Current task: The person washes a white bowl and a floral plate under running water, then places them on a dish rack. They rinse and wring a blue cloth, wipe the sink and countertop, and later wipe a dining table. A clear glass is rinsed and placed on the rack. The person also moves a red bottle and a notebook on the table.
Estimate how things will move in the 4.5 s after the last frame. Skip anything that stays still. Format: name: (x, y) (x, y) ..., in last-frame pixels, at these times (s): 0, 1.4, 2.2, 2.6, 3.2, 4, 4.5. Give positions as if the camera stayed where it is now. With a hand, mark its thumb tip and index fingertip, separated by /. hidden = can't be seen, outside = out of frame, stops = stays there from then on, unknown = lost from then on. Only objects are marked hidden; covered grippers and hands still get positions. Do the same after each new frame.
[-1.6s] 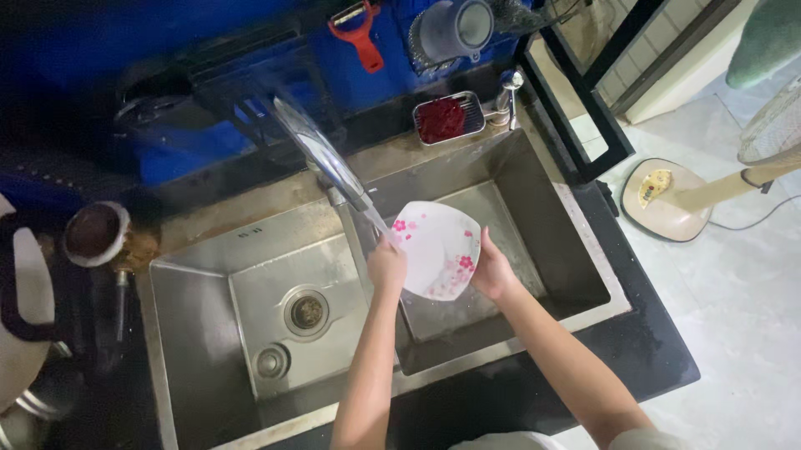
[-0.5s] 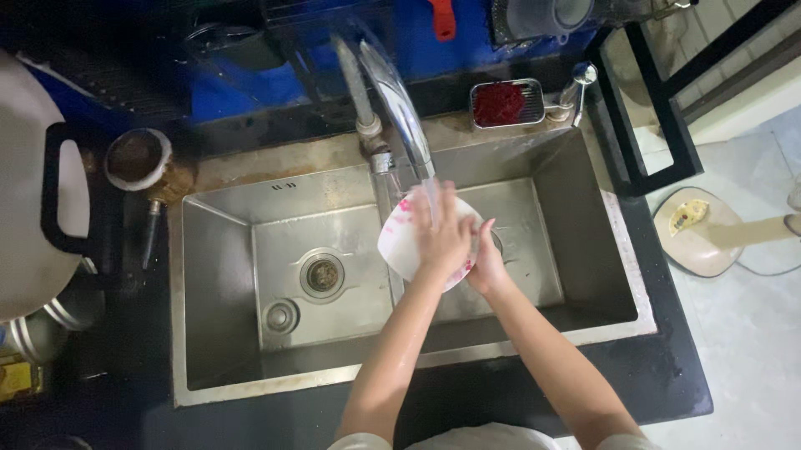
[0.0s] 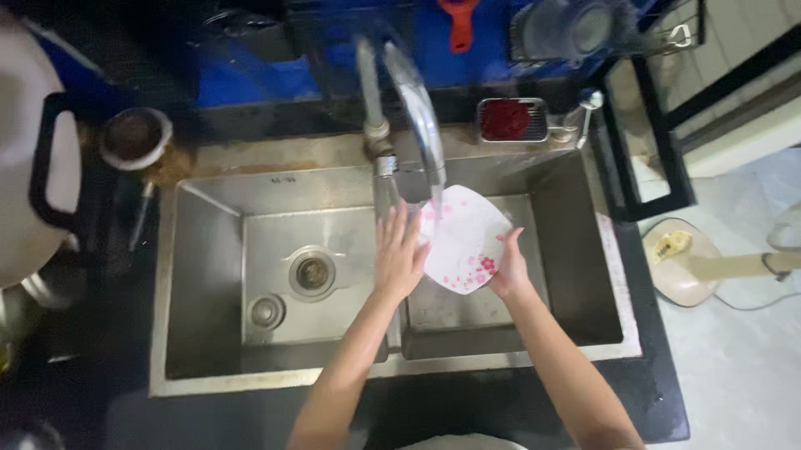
white plate with pink flowers: (462, 239) (434, 243) (480, 254) (474, 244) (322, 250) outside outside
chrome faucet handle: (389, 176) (389, 176) (389, 176) (397, 168) (394, 153) stops
left hand: (430, 242)/(419, 209) (438, 289)/(425, 254) (419, 199)/(422, 191) (444, 156)/(443, 170) (306, 252)/(306, 246) outside unknown
right hand: (521, 224)/(488, 224) (467, 237)/(442, 233) (515, 243)/(498, 241) (494, 284)/(479, 264) (415, 283)/(410, 245) (215, 220)/(182, 177) outside

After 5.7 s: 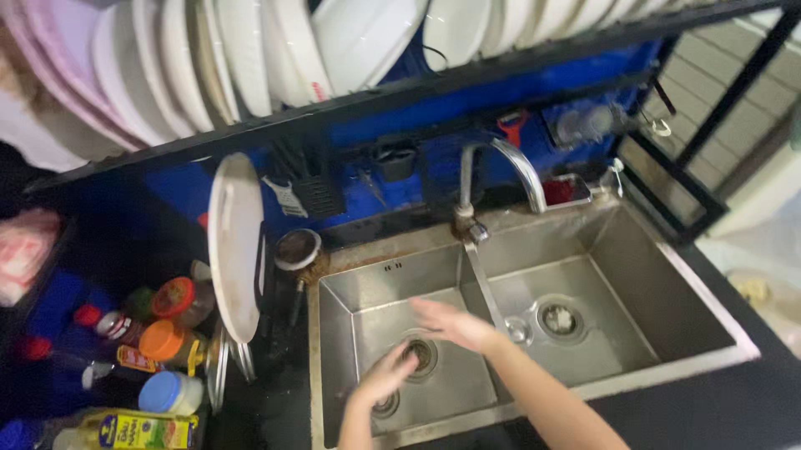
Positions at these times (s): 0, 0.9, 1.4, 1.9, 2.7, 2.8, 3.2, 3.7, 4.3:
left hand: (412, 357)/(405, 342) outside unknown
right hand: (421, 323)/(403, 315) outside unknown

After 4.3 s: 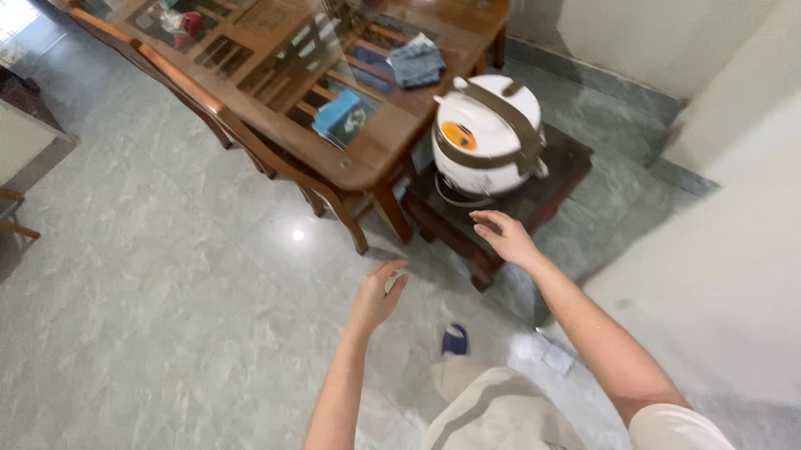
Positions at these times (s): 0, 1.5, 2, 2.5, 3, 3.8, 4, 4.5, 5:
blue striped cloth: (416, 63) (516, 31) (500, 60) (415, 132) (446, 92) (507, 24) (501, 29) (412, 108) (341, 175)
left hand: (407, 278)/(406, 263) (543, 64)/(540, 47) (515, 115)/(525, 94) (441, 177)/(446, 156) (468, 144)/(469, 115) (517, 72)/(525, 56) (511, 86)/(522, 68) (442, 171)/(445, 145) (389, 218)/(381, 197)
right hand: (476, 230)/(473, 216) (517, 109)/(518, 130) (557, 98)/(548, 106) (521, 95)/(508, 101) (512, 96)/(511, 106) (532, 112)/(523, 117) (552, 115)/(542, 120) (469, 70)/(464, 75) (371, 163)/(372, 152)

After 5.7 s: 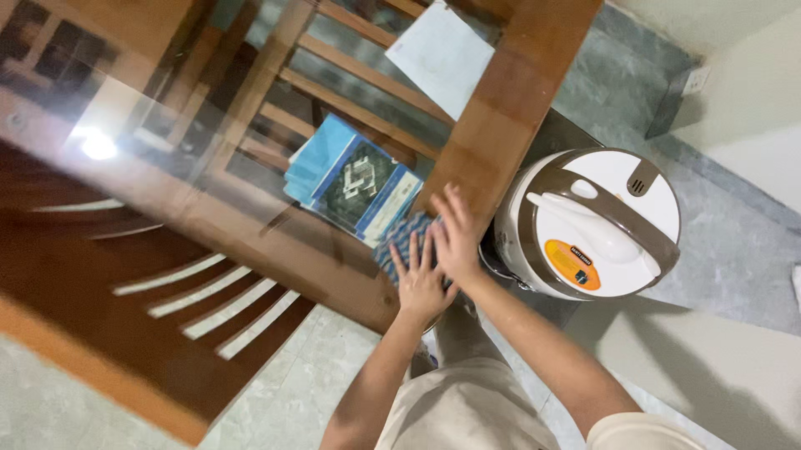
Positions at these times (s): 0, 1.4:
blue striped cloth: (413, 250) (441, 201)
left hand: (458, 281)/(449, 243) (466, 231)/(468, 201)
right hand: (434, 224)/(435, 198) (468, 231)/(469, 210)

